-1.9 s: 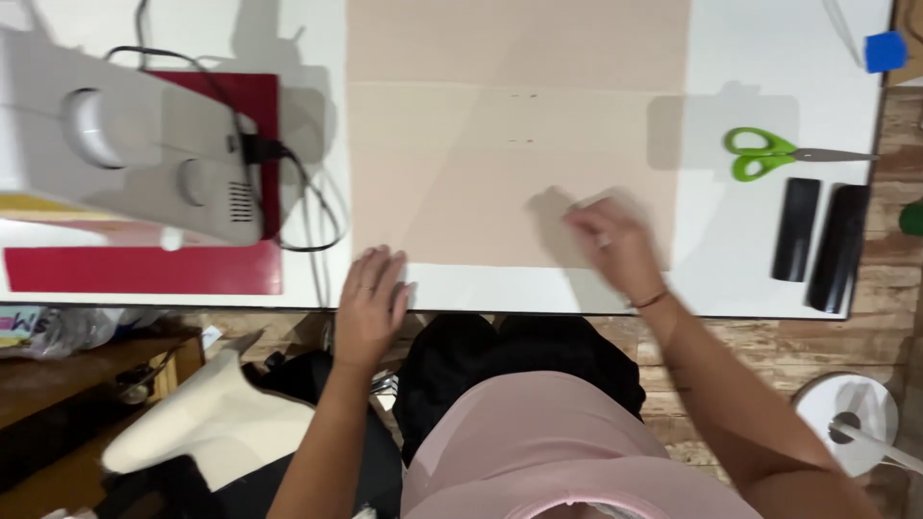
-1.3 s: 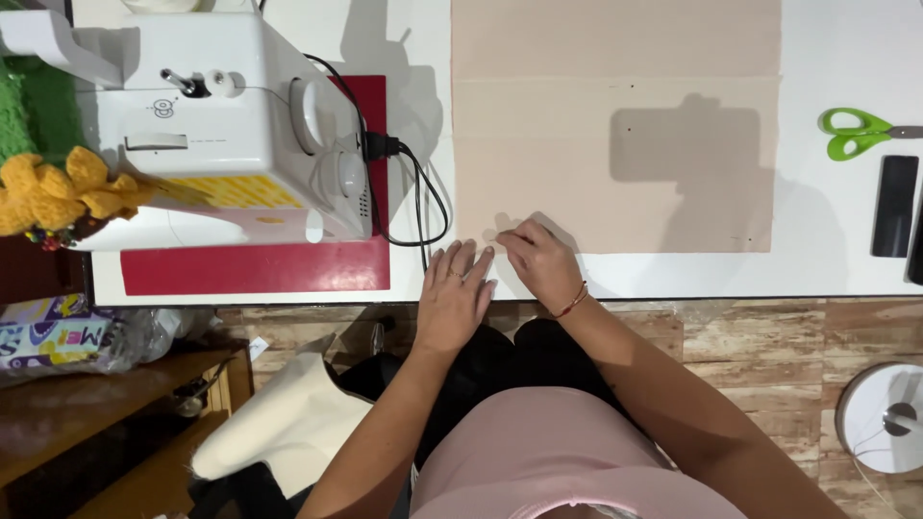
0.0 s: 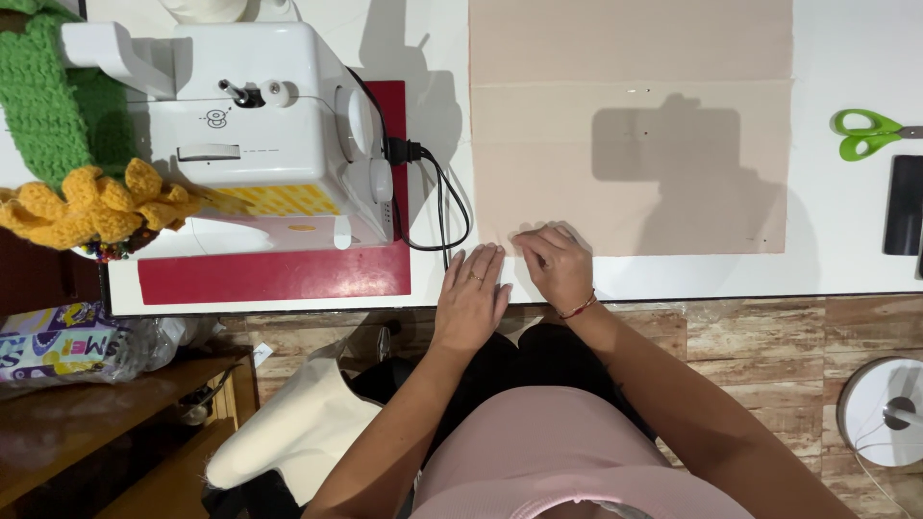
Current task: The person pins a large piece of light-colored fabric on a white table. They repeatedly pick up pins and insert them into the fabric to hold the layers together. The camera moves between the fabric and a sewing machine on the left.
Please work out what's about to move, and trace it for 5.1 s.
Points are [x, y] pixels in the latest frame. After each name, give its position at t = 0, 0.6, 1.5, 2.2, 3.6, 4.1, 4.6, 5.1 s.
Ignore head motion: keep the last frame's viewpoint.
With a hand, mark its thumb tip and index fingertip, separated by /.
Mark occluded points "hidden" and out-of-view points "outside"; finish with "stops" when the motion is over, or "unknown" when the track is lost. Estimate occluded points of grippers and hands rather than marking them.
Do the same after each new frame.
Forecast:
straight sewing pin: [506, 241] [509, 245] hidden [516, 260] stops
straight sewing pin: hidden hidden hidden hidden hidden [665, 54] [733, 139] outside
straight sewing pin: hidden hidden hidden hidden hidden [566, 155] [605, 166] hidden
left hand: [511, 284]/[502, 248] [506, 289]/[499, 253] [562, 236]/[538, 188] [450, 343]/[404, 328] [87, 280]/[76, 282] [559, 172]/[563, 166] [598, 178]/[600, 170] [529, 16]/outside
right hand: [523, 238]/[512, 239] [517, 245]/[511, 242] [706, 204]/[727, 158] [584, 172]/[567, 164] [148, 247]/[137, 241] [673, 59]/[671, 53] [730, 143]/[732, 141] outside

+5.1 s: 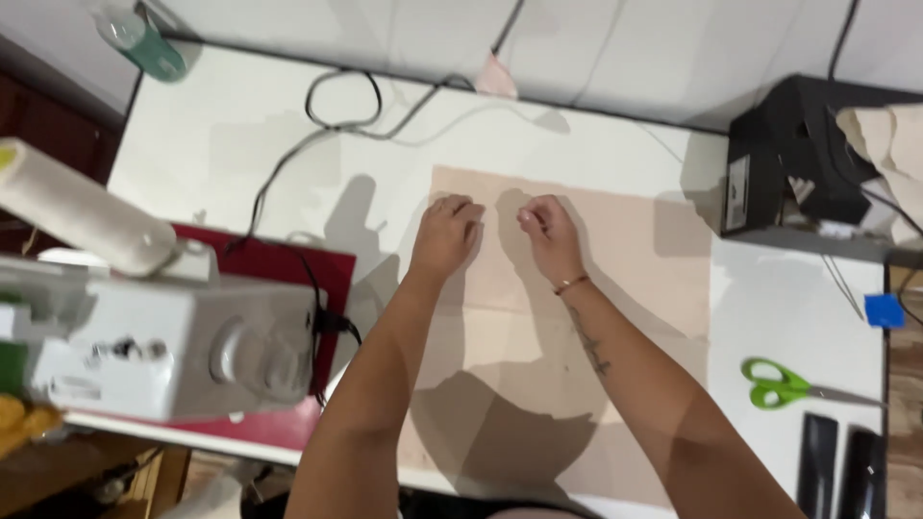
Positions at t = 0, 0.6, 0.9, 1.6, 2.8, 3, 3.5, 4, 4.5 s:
straight sewing pin: [521, 213] [485, 185] [483, 184] [480, 188] [472, 188] stops
straight sewing pin: hidden hidden hidden hidden hidden [504, 383] [507, 374] [693, 241] [683, 232]
left hand: [474, 226]/[480, 210] [467, 184]/[461, 173] [468, 193]/[465, 175] [466, 191]/[470, 181] [468, 329]/[471, 287] [479, 356]/[465, 313] [467, 357]/[457, 313] [638, 276]/[652, 255] [646, 230]/[646, 197]
right hand: [526, 210]/[527, 209] [492, 185]/[494, 184] [491, 186]/[493, 184] [490, 192]/[489, 187] [533, 316]/[523, 311] [518, 381]/[511, 374] [509, 379]/[506, 376] [699, 238]/[705, 232] [692, 228]/[692, 228]

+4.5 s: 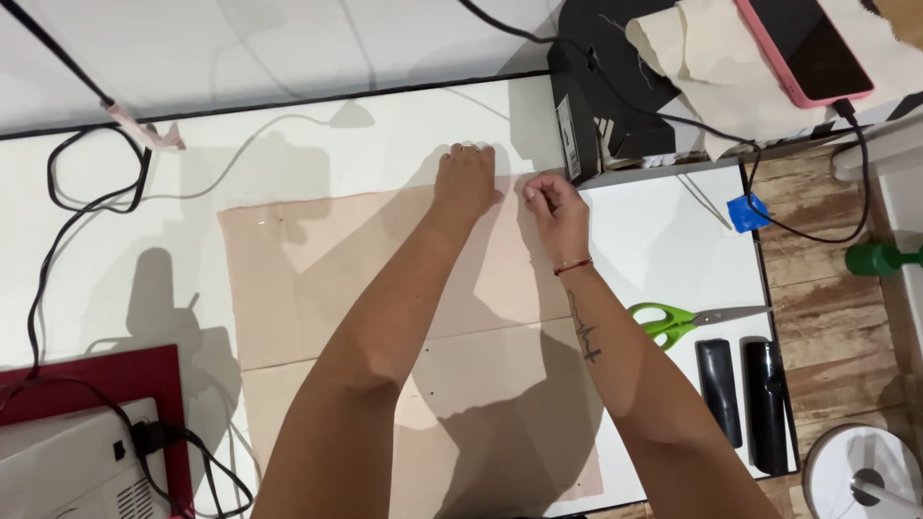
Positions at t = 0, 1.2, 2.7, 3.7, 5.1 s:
left hand: [499, 197]/[487, 161] [497, 195]/[501, 184] [311, 378]/[265, 349] outside outside
right hand: [530, 187]/[530, 187] [524, 195]/[524, 191] [487, 354]/[485, 307] outside [263, 405]/[256, 388]

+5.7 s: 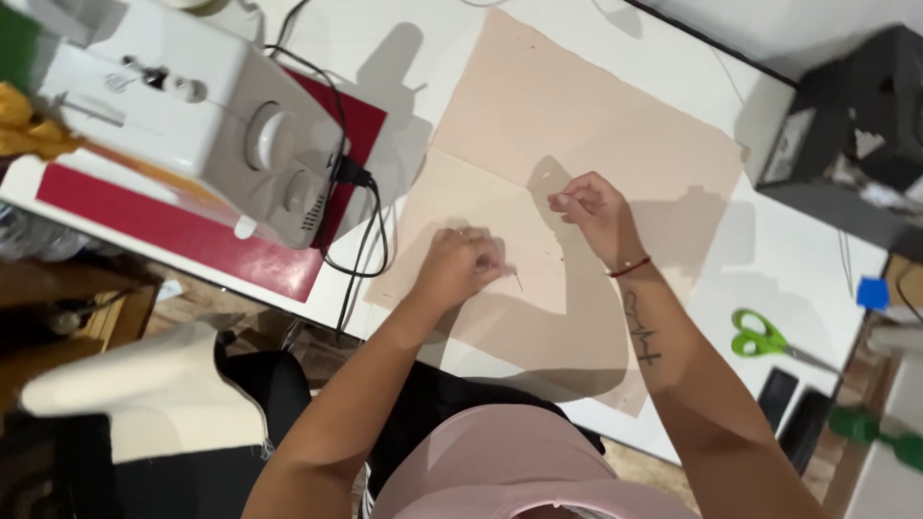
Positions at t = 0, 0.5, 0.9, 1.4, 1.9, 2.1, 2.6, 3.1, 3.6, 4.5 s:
straight sewing pin: [551, 199] [452, 168] [451, 164] [447, 165] [445, 166] [449, 165] [449, 164] [441, 160] stops
left hand: [505, 271]/[496, 266] [436, 180]/[413, 157] [438, 171]/[418, 165] [431, 165]/[425, 163] [438, 168]/[435, 165] [436, 181]/[433, 169] [438, 184]/[440, 175] [416, 165]/[418, 143] [488, 205]/[474, 156] [535, 209]/[557, 202]
right hand: [559, 198]/[564, 194] [461, 163]/[460, 160] [462, 158]/[461, 157] [458, 160]/[459, 159] [452, 167]/[454, 162] [455, 164]/[455, 160] [456, 160]/[452, 158] [493, 165]/[484, 136] [628, 274]/[656, 239] [501, 281]/[510, 285]

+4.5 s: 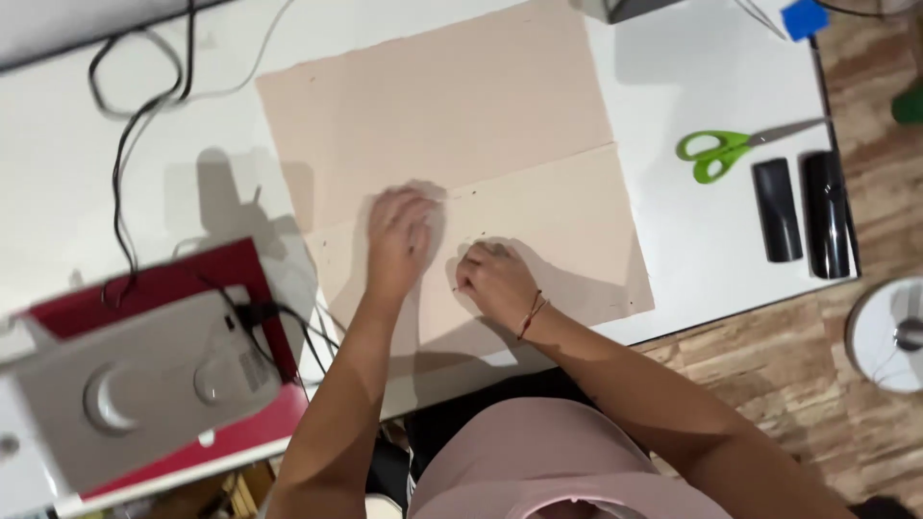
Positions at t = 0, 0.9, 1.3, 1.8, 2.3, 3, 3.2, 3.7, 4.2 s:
straight sewing pin: [457, 290] [616, 190] [617, 185] [607, 188] [607, 191] [603, 196] [601, 196] [604, 179] [604, 179]
left hand: [424, 223]/[435, 204] [597, 169]/[618, 150] [595, 176]/[611, 166] [595, 183]/[610, 176] [598, 172]/[615, 168] [606, 172]/[624, 168] [608, 177]/[625, 173] [602, 155]/[631, 144] [386, 313]/[373, 280]
right hand: [458, 289]/[467, 287] [620, 192]/[626, 195] [620, 193]/[624, 193] [615, 194]/[616, 194] [610, 199]/[615, 200] [613, 201]/[616, 201] [610, 198]/[616, 198] [613, 197]/[616, 191] [623, 269]/[659, 236]

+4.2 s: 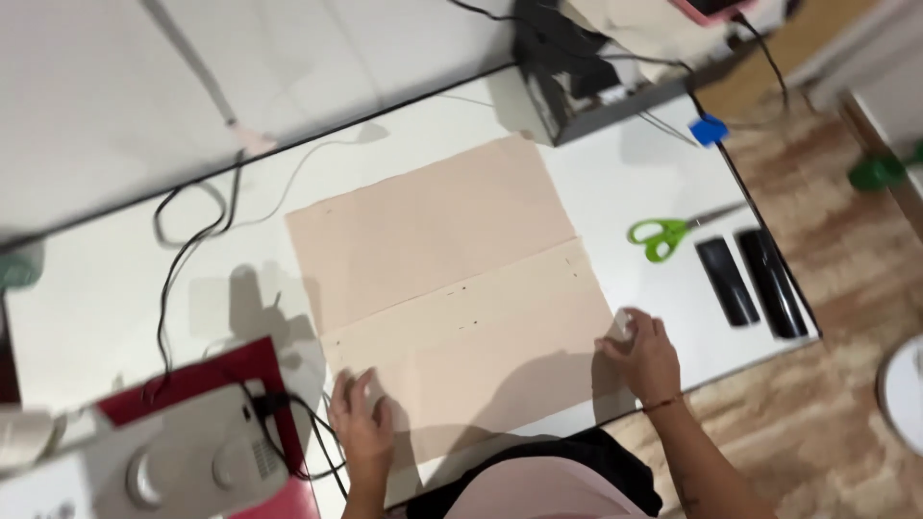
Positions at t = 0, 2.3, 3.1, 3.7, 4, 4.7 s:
large pale beige fabric panel: [459, 296] outside outside outside stops
left hand: [384, 397]/[372, 366] outside outside outside outside outside
right hand: [597, 342]/[625, 310] outside outside outside outside outside

